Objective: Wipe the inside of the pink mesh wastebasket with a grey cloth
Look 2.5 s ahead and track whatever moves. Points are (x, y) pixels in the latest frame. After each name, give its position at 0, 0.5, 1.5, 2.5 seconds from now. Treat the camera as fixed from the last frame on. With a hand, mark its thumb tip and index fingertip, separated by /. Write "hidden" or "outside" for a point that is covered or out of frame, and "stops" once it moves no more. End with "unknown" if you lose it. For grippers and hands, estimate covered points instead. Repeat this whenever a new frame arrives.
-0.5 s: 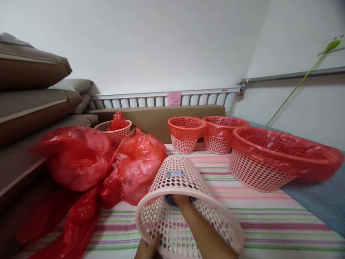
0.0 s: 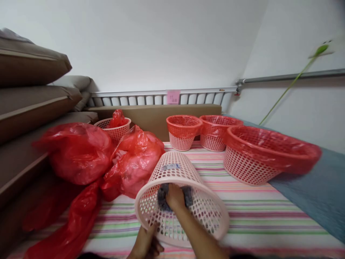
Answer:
grey cloth: hidden (176, 232) (174, 189) (172, 222)

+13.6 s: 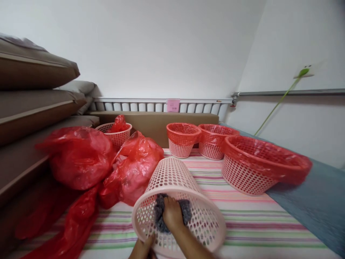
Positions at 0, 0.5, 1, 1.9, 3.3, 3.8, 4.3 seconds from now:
pink mesh wastebasket: (175, 204) (175, 205) (174, 204) (175, 203) (183, 212) (182, 209) (182, 208)
grey cloth: (172, 212) (171, 209) (170, 207) (170, 230) hidden (177, 202) (178, 206)
left hand: (157, 230)/(162, 243) (157, 228)/(159, 245) (158, 229)/(162, 244) (152, 226)/(161, 242) (159, 240)/(160, 234) unknown

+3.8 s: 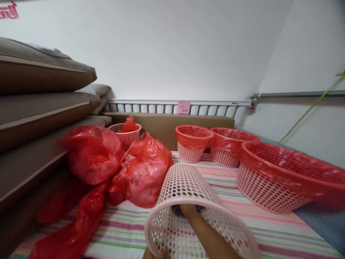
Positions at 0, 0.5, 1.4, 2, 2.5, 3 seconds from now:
pink mesh wastebasket: (189, 217) (189, 215) (188, 213) stops
grey cloth: (184, 209) (185, 212) (183, 219) (182, 223) (180, 227) (182, 240)
right hand: (179, 189)/(179, 185) (180, 203)/(175, 200) (178, 211)/(174, 206) unknown

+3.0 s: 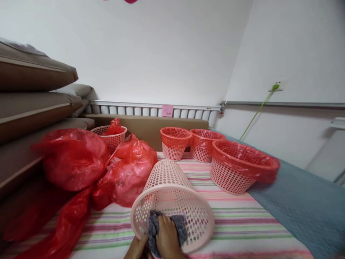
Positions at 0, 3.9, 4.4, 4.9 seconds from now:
grey cloth: (166, 229) hidden (161, 213) (160, 228)
left hand: (150, 226)/(156, 243) (144, 220)/(146, 241) (144, 222)/(145, 237) (140, 216)/(140, 229)

